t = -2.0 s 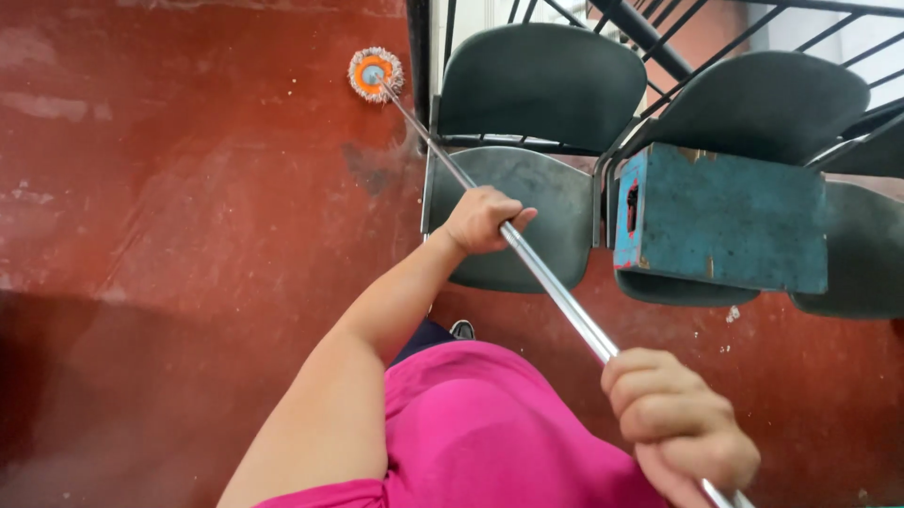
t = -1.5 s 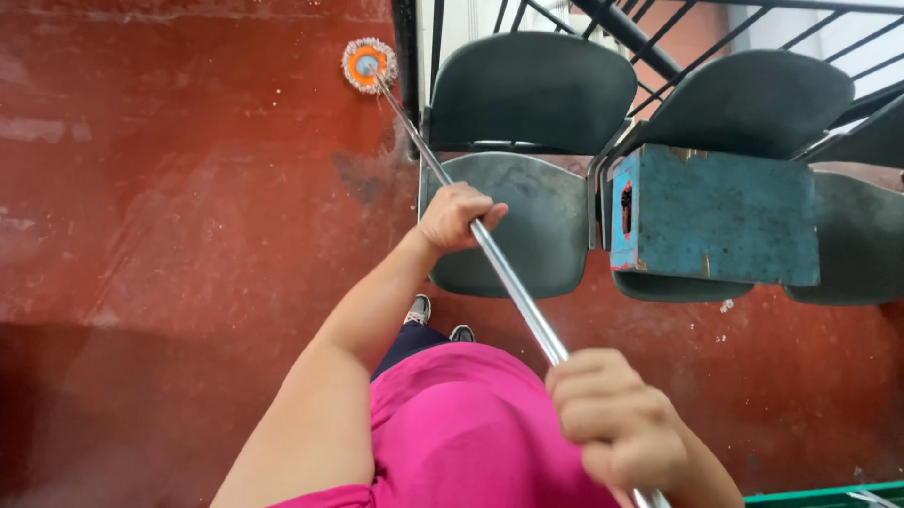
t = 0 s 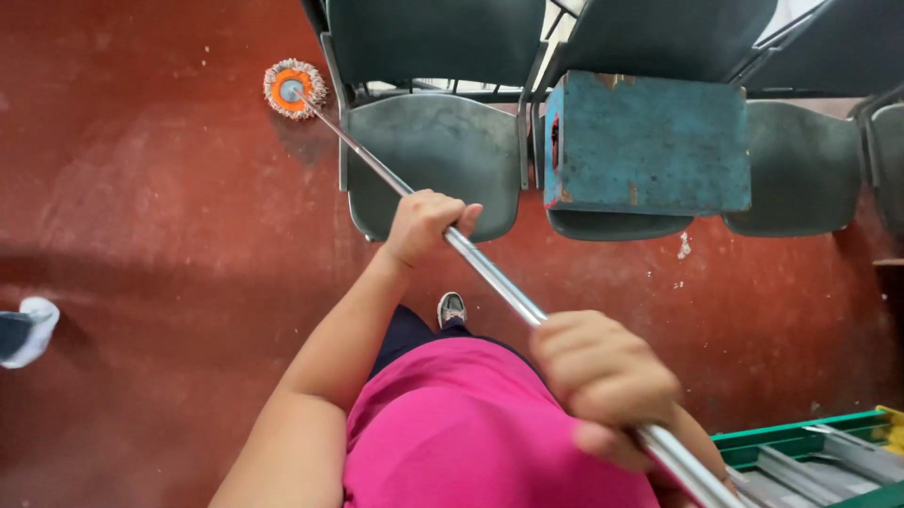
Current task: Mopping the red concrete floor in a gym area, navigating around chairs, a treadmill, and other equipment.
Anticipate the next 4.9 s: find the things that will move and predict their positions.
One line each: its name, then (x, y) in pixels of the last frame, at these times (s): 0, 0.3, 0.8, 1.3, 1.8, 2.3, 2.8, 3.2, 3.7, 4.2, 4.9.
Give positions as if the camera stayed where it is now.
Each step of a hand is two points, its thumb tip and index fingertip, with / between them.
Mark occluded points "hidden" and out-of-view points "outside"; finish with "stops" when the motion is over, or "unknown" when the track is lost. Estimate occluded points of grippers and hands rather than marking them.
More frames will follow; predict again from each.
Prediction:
spin mop with orange head and metal handle: (460, 244) (440, 229) (507, 295) (495, 332) (360, 313) (374, 344) (512, 414) (541, 422) outside (265, 433) (423, 389)
left hand: (473, 204)/(446, 228) (458, 195)/(431, 214) (515, 270)/(510, 269) (496, 276)/(478, 292) (349, 263)/(333, 257) (374, 278)/(365, 274) (518, 361)/(489, 357) (537, 380)/(518, 388) (432, 431)/(425, 449) (274, 353)/(261, 357) (419, 336)/(411, 322)
right hand: (575, 435)/(602, 431) (495, 364)/(516, 375) (597, 479)/(628, 476) outside (417, 441)/(434, 433) outside outside outside outside outside outside

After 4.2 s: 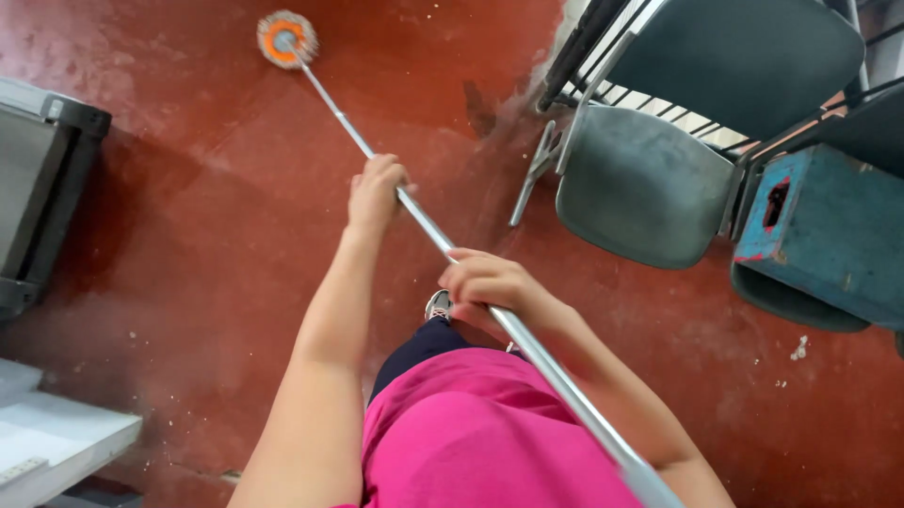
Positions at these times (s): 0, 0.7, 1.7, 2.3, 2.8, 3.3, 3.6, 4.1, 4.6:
spin mop with orange head and metal handle: (418, 214) (599, 224) (676, 285) (418, 191) (492, 191) (607, 271) (519, 247) (433, 232) (389, 295)
left hand: (414, 189)/(405, 184) (562, 223)/(567, 204) (665, 256)/(640, 267) (406, 179)/(403, 162) (477, 176)/(460, 166) (589, 247)/(577, 259) (482, 227)/(489, 231) (440, 212)/(421, 204) (473, 235)/(483, 265)
right hand: (454, 304)/(473, 309) (755, 351)/(740, 362) (883, 460)/outside (459, 252)/(461, 265) (588, 268)/(589, 288) outside outside (535, 323)/(543, 308) (717, 454)/(734, 414)

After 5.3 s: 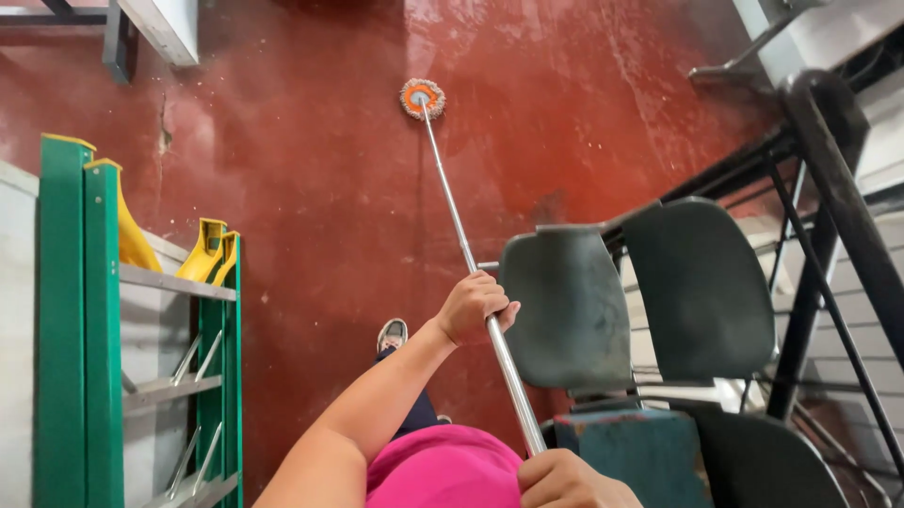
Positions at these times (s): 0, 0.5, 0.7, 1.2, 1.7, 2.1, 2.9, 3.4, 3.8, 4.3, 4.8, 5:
spin mop with orange head and metal handle: (469, 260) (439, 222) (426, 204) (420, 198) (384, 196) (338, 179) (331, 23) (319, 66) (282, 127) (240, 122) (219, 61) (221, 55)
left hand: (512, 301)/(495, 318) (479, 262)/(463, 280) (468, 249)/(454, 265) (468, 241)/(454, 258) (455, 253)/(440, 262) (421, 239)/(397, 257) (400, 88)/(389, 104) (412, 132)/(400, 153) (396, 181)/(375, 205) (336, 158)/(327, 183) (296, 120)/(299, 121) (298, 108)/(299, 114)
right hand: (530, 502)/(565, 503) (481, 440)/(500, 441) (457, 439)/(489, 427) (469, 435)/(499, 404) (441, 438)/(485, 428) (339, 348)/(370, 340) (338, 119)/(366, 114) (334, 188)/(379, 180) (307, 278)/(343, 266) (273, 221)/(267, 220) (261, 149)/(234, 127) (273, 143)/(240, 128)

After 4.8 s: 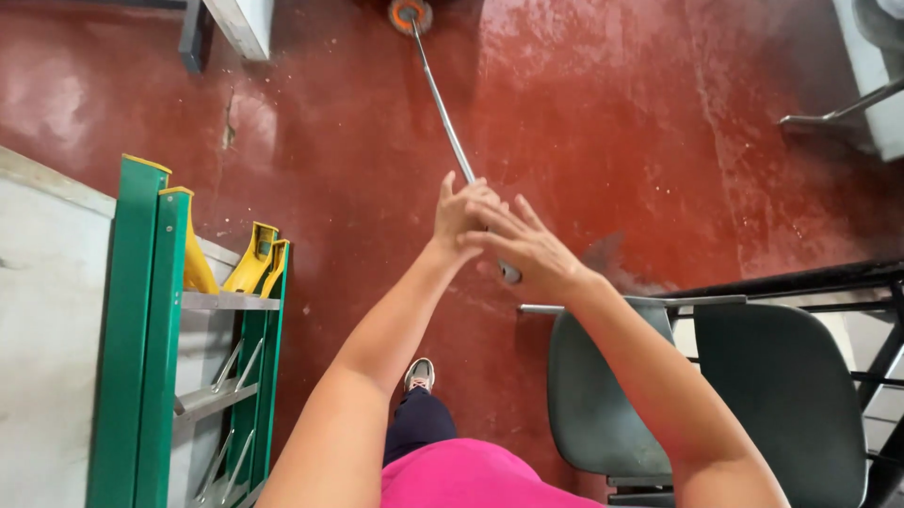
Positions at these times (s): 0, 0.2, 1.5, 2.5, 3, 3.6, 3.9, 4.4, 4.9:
spin mop with orange head and metal handle: (458, 148) (460, 141) (468, 303) (421, 42) (434, 17) outside (427, 6) (408, 13) (365, 49)
left hand: (497, 210)/(497, 210) (503, 199)/(500, 204) (526, 342)/(519, 341) (494, 91)/(484, 105) (508, 66)/(501, 76) (483, 79)/(484, 65) (485, 83)/(484, 66) (474, 90)/(465, 84) (437, 108)/(428, 119)
right hand: (486, 265)/(470, 239) (495, 258)/(470, 236) (499, 484)/(473, 460) (466, 150)/(446, 126) (493, 128)/(459, 103) (486, 95)/(453, 69) (486, 97)/(453, 74) (473, 106)/(430, 81) (464, 182)/(392, 164)

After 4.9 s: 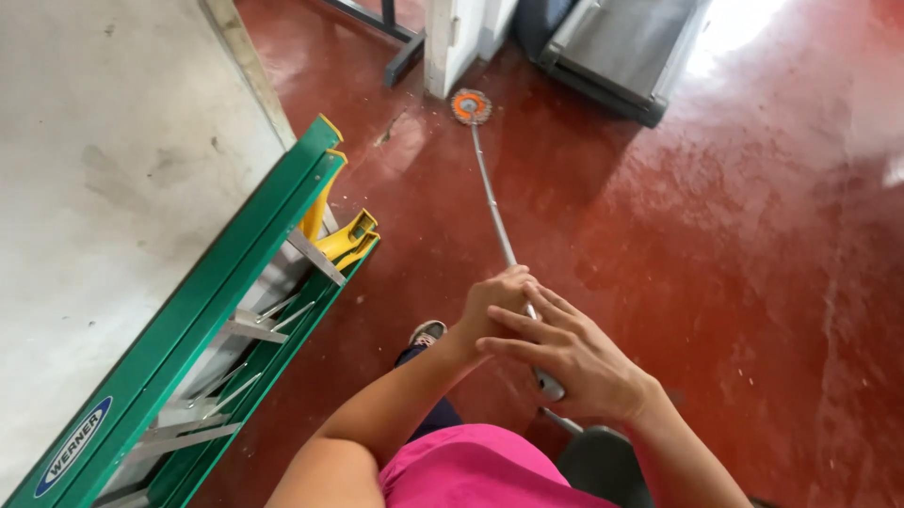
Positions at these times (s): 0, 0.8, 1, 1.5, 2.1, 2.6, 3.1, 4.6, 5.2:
spin mop with orange head and metal handle: (503, 237) (472, 206) (473, 206) (457, 232) (441, 281) (473, 235) (475, 254) (499, 230) (513, 258)
left hand: (540, 296)/(528, 302) (503, 268)/(499, 257) (496, 276)/(501, 256) (490, 276)/(489, 280) (497, 329)/(479, 341) (506, 301)/(501, 297) (509, 313)/(500, 311) (520, 312)/(514, 308) (552, 318)/(527, 313)
right hand: (538, 384)/(484, 345) (476, 313)/(439, 293) (475, 310)/(440, 293) (461, 358)/(428, 333) (440, 435)/(394, 424) (434, 350)/(431, 353) (435, 365)/(431, 367) (471, 352)/(479, 340) (510, 447)/(519, 427)

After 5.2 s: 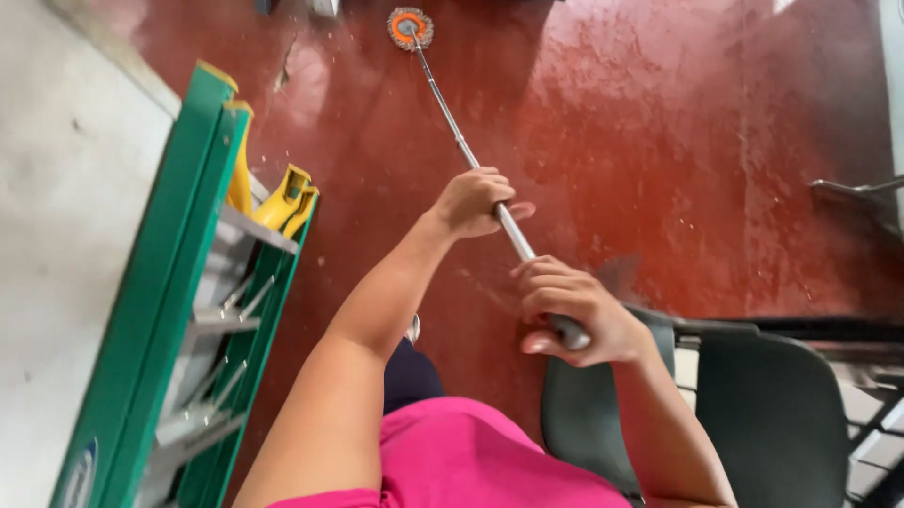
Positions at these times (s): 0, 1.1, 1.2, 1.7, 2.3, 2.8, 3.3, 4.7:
spin mop with orange head and metal handle: (470, 159) (377, 228) (378, 234) outside outside (497, 481) (548, 451) (413, 370)
left hand: (523, 212)/(497, 214) (424, 259)/(412, 256) (424, 274)/(416, 269) outside outside/(583, 503) (509, 426)/(480, 425) (546, 396)/(533, 405) (425, 326)/(414, 322)
right hand: (523, 353)/(525, 330) (394, 414)/(414, 387) (408, 456)/(406, 398) outside outside outside outside (416, 476)/(424, 479)

